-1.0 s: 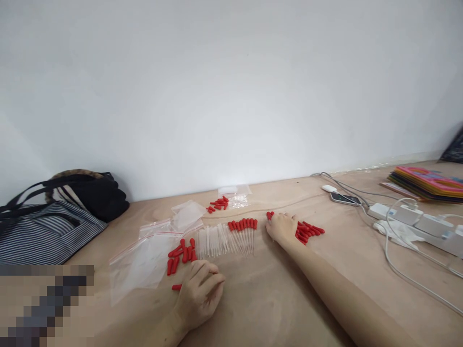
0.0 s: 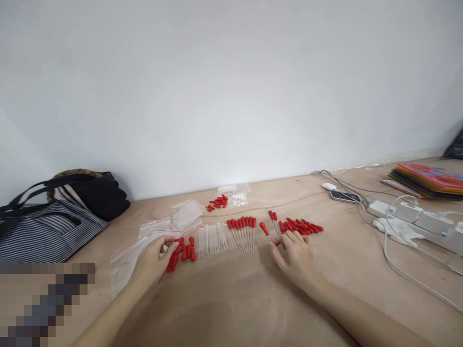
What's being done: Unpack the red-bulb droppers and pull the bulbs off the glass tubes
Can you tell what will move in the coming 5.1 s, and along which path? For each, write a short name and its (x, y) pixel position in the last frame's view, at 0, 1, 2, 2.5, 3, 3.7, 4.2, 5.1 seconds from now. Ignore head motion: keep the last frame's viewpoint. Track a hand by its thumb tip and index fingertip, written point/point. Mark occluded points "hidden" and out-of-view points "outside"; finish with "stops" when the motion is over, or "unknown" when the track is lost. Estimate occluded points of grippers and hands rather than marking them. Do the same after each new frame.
red rubber bulb: (264, 228) (249, 253) (265, 251) (266, 251) (267, 254) (250, 275) (170, 262) hidden
clear glass dropper tube: (272, 241) (235, 290) (197, 274) (197, 242) (200, 244) hidden hidden hidden
left hand: (178, 245)/(178, 245) (251, 264)/(248, 276) (209, 256)/(203, 263) (201, 237)/(197, 233) (206, 234)/(201, 232) (242, 277)/(247, 282) (168, 265)/(168, 263) (172, 262)/(167, 259)
right hand: (275, 243)/(278, 250) (257, 264)/(251, 248) (271, 247)/(261, 248) (266, 253)/(268, 253) (266, 257)/(266, 255) (250, 280)/(250, 270) (268, 245)/(278, 219) (270, 214)/(280, 216)

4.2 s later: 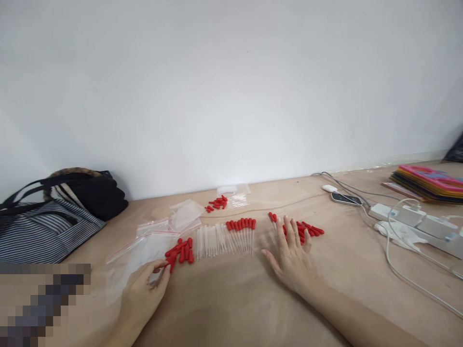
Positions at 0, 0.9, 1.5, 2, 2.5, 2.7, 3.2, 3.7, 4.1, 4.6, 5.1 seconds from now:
red rubber bulb: (275, 218) (274, 210) (273, 206) (264, 243) (253, 279) (257, 267) (246, 270) (246, 261) (226, 251) (170, 244) hidden
clear glass dropper tube: hidden hidden (275, 226) (247, 257) (238, 284) (232, 283) (242, 266) (261, 239) (269, 244) (250, 245) (224, 240)
left hand: (166, 267)/(165, 265) (169, 263)/(164, 260) (180, 269)/(181, 266) (243, 261)/(247, 263) (231, 286)/(230, 303) (226, 282)/(223, 302) (243, 271)/(243, 283) (242, 264)/(242, 260) (221, 255)/(224, 246) (179, 243)/(175, 247) (217, 259)/(219, 239)
right hand: (268, 248)/(278, 221) (270, 215)/(280, 217) (269, 208)/(275, 217) (257, 245)/(257, 252) (252, 283)/(254, 283) (259, 267)/(259, 271) (252, 261)/(247, 250) (274, 238)/(266, 235) (272, 242)/(267, 243) (260, 255)/(251, 251) (226, 236)/(223, 236)

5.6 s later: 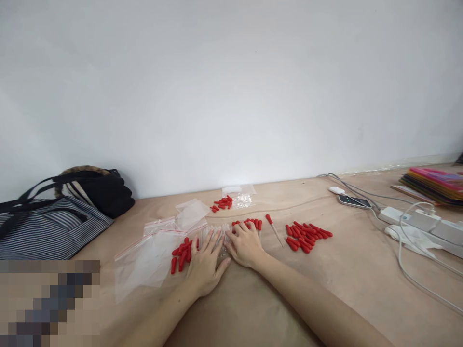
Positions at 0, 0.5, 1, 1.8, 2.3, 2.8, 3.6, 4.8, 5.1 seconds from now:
red rubber bulb: (269, 219) (269, 219) (258, 228) (264, 281) (282, 264) (288, 254) (312, 222) hidden hidden
clear glass dropper tube: (278, 235) (275, 229) (267, 261) (251, 302) (219, 270) (225, 240) hidden hidden hidden
left hand: (227, 258)/(226, 238) (224, 256)/(225, 241) (250, 260)/(255, 255) (262, 286)/(253, 302) (224, 261)/(218, 268) (221, 236)/(221, 237) (234, 275)/(232, 281) stops
right hand: (226, 243)/(227, 236) (272, 228)/(276, 230) (258, 243)/(260, 257) (263, 273)/(256, 276) (283, 263)/(278, 264) (287, 257)/(280, 254) (310, 224)/(308, 223) (263, 237)/(259, 241) (265, 232)/(267, 233)

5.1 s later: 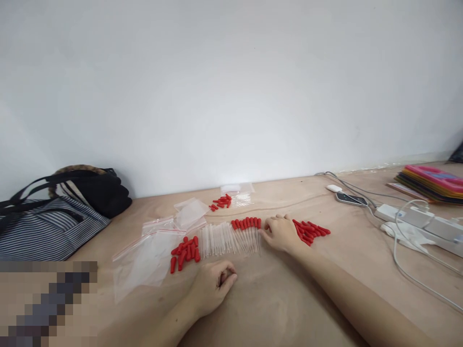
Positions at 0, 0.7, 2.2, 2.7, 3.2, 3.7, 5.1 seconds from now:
red rubber bulb: (259, 223) (255, 214) (162, 248) (169, 249) (167, 253) stops
clear glass dropper tube: (260, 241) (264, 230) (254, 256) (248, 239) (225, 240) hidden hidden
red rubber bulb: (255, 223) (255, 223) (255, 223) (255, 223) (255, 223) (253, 219) (270, 274)
clear glass dropper tube: hidden hidden (256, 239) (256, 239) (256, 239) (257, 240) (248, 276)
left hand: (233, 276)/(234, 280) (231, 268)/(230, 273) (168, 246)/(168, 243) (170, 248)/(170, 251) (218, 259)/(218, 239) (217, 259)/(219, 242) (238, 275)/(243, 276)
right hand: (264, 230)/(266, 231) (264, 228)/(266, 230) (259, 259)/(254, 258) (249, 237)/(249, 242) (226, 229)/(227, 228) (248, 221)/(250, 224) (250, 278)/(247, 277)

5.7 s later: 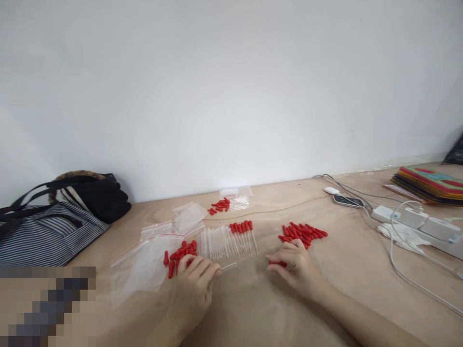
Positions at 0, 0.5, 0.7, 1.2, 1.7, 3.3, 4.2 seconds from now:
red rubber bulb: (279, 263) (268, 261) (268, 259) (251, 274) (261, 278) (167, 253) hidden
clear glass dropper tube: (225, 268) (191, 243) (197, 258) (233, 283) (255, 271) (225, 241) hidden
left hand: (218, 270)/(223, 277) (197, 251)/(196, 250) (204, 255)/(203, 256) (242, 273)/(237, 281) (264, 273)/(252, 275) (173, 251)/(171, 254) (220, 262)/(221, 265)
right hand: (267, 267)/(265, 270) (267, 265)/(265, 269) (268, 263)/(260, 259) (259, 271)/(252, 265) (259, 263)/(266, 279) (225, 229)/(228, 233) (253, 233)/(261, 238)

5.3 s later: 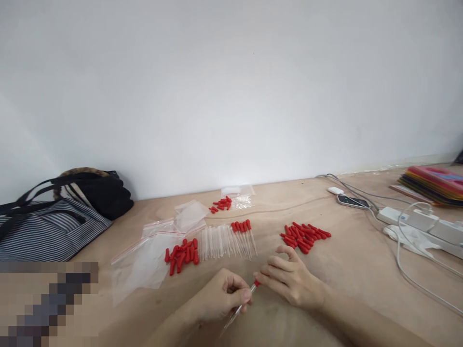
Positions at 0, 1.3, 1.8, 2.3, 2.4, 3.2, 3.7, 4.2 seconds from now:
red rubber bulb: (258, 282) (283, 229) hidden hidden hidden hidden hidden hidden
clear glass dropper tube: (239, 308) (212, 238) (212, 243) hidden hidden hidden hidden hidden
red rubber bulb: (248, 225) (248, 225) (248, 225) (249, 219) (246, 220) (262, 279) (264, 269) (299, 221)
clear glass dropper tube: (253, 242) (253, 242) (254, 238) (255, 236) (253, 238) (248, 307) (248, 299) (236, 248)
left hand: (258, 293)/(251, 310) (213, 237)/(212, 232) (213, 236)/(215, 235) (227, 230)/(229, 235) (241, 235)/(243, 244) (261, 292)/(258, 311) (261, 291)/(256, 310) (243, 248)/(237, 243)
right hand: (267, 280)/(256, 280) (277, 227)/(278, 233) (255, 238)/(259, 241) (256, 235)/(259, 244) (252, 239)/(258, 249) (269, 274)/(259, 273) (275, 261)/(266, 263) (297, 225)/(291, 219)

